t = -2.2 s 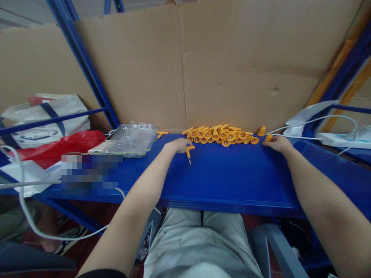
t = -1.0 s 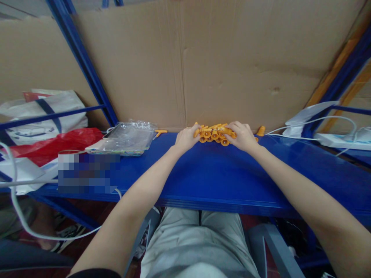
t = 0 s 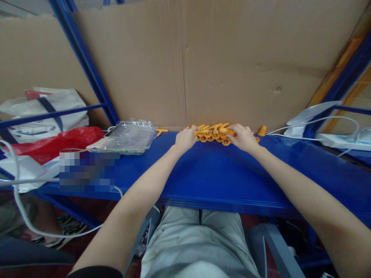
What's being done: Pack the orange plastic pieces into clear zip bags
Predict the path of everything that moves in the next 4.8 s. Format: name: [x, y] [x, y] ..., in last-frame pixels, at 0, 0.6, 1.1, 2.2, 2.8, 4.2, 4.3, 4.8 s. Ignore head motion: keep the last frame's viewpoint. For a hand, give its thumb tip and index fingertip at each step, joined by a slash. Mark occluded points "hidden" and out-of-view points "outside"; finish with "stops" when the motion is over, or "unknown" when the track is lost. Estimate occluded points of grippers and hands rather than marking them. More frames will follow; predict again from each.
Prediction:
orange flared plastic sleeve: [227, 131] [222, 136] [220, 136] [219, 134] [219, 134] stops
left hand: [195, 135]/[196, 131] [202, 138]/[204, 133] [202, 138]/[202, 134] [204, 137]/[200, 133] [204, 136]/[199, 133] [207, 137]/[202, 134] stops
right hand: [227, 134]/[224, 130] [222, 139]/[218, 135] [222, 140]/[220, 129] [221, 134]/[224, 136] [221, 140]/[219, 131] [222, 126]/[225, 142] [222, 127]/[222, 140] [223, 131]/[227, 140]

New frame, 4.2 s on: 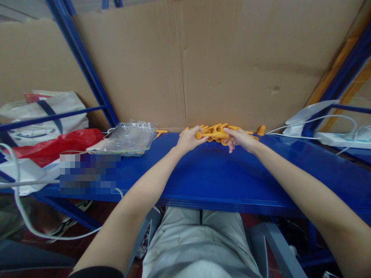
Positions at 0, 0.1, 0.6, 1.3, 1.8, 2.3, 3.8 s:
orange T-handle corkscrew: [202, 135] [202, 134] [202, 135] [203, 136] [203, 136] [203, 136] [221, 119]
orange flared plastic sleeve: [221, 135] [220, 134] [221, 134] [221, 135] [219, 135] [219, 135] [235, 123]
left hand: [207, 137]/[201, 134] [206, 137]/[201, 134] [207, 137]/[202, 134] [206, 138]/[202, 134] [206, 138]/[201, 135] [206, 138]/[201, 134] [169, 139]/[164, 138]
right hand: [222, 126]/[224, 142] [221, 127]/[222, 140] [222, 131]/[226, 140] [222, 126]/[227, 141] [219, 138]/[219, 135] [219, 136]/[221, 137] [233, 127]/[235, 119]

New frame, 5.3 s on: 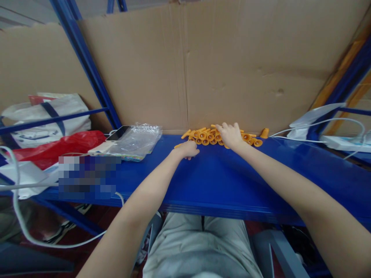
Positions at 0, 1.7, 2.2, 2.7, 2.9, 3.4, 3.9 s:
orange flared plastic sleeve: [265, 134] hidden hidden [265, 133] [266, 135] [271, 139] hidden

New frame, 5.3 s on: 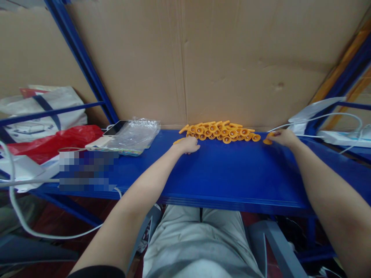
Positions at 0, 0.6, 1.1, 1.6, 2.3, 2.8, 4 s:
orange T-handle corkscrew: [179, 142] [187, 142] [188, 145] [200, 144] [206, 136] stops
orange flared plastic sleeve: [269, 138] [263, 140] [255, 140] [243, 143] [228, 136] [225, 135] [226, 134]
left hand: [198, 146]/[194, 152] [192, 142]/[190, 138] [184, 147]/[186, 142] [193, 146]/[197, 144] [202, 140]/[205, 134] [203, 140]/[204, 134] [205, 138]/[206, 131]
right hand: [267, 138]/[271, 140] [259, 143]/[264, 144] [253, 147]/[255, 145] [244, 148]/[249, 147] [228, 142]/[229, 137] [226, 140]/[226, 133] [228, 126]/[231, 139]

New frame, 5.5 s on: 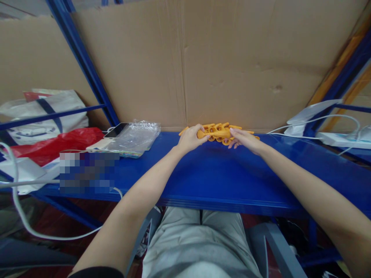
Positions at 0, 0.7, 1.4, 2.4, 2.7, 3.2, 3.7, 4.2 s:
orange T-handle corkscrew: [204, 134] [205, 135] [208, 136] [238, 122] [231, 122] [233, 125] stops
orange flared plastic sleeve: [223, 134] [224, 135] [224, 137] [243, 129] [237, 129] [237, 130] [238, 128] [235, 128]
left hand: [207, 136]/[203, 133] [208, 138]/[205, 134] [209, 139]/[206, 133] [206, 144]/[207, 140] [206, 145]/[207, 142] [206, 146]/[206, 143] [206, 148]/[205, 145] [206, 147]/[204, 146]
right hand: [225, 130]/[225, 136] [226, 126]/[230, 142] [226, 126]/[226, 139] [241, 132]/[241, 125] [238, 134]/[235, 124] [237, 138]/[239, 118] [236, 133]/[238, 120] [235, 131]/[233, 121]

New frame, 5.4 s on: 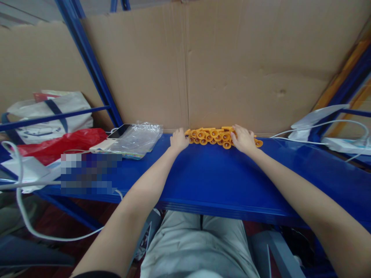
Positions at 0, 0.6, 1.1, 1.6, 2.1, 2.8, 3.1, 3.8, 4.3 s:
pile of orange corkscrews: [221, 137] [223, 138] [224, 138] [231, 138] [242, 140] [245, 140] stops
clear zip bag: hidden [143, 139] [143, 139] [144, 139] [155, 135] [175, 142] [174, 141] [175, 140] [179, 142]
assembled orange corkscrew: hidden [188, 134] [187, 134] [195, 132] [206, 133] [208, 135] [208, 134] [202, 136] [202, 139]
left hand: [186, 137]/[185, 131] [172, 143]/[165, 135] [168, 142]/[161, 142] [168, 144]/[161, 140] [171, 137]/[172, 136] [184, 145]/[190, 144] [189, 146]/[198, 145] [195, 145]/[193, 146] [191, 135]/[191, 131]
right hand: [232, 133]/[230, 127] [211, 136]/[208, 128] [185, 138]/[187, 133] [195, 140]/[195, 134] [205, 140]/[206, 136] [211, 137]/[213, 133] [212, 136]/[212, 132] [205, 138]/[203, 133] [202, 141]/[200, 137]

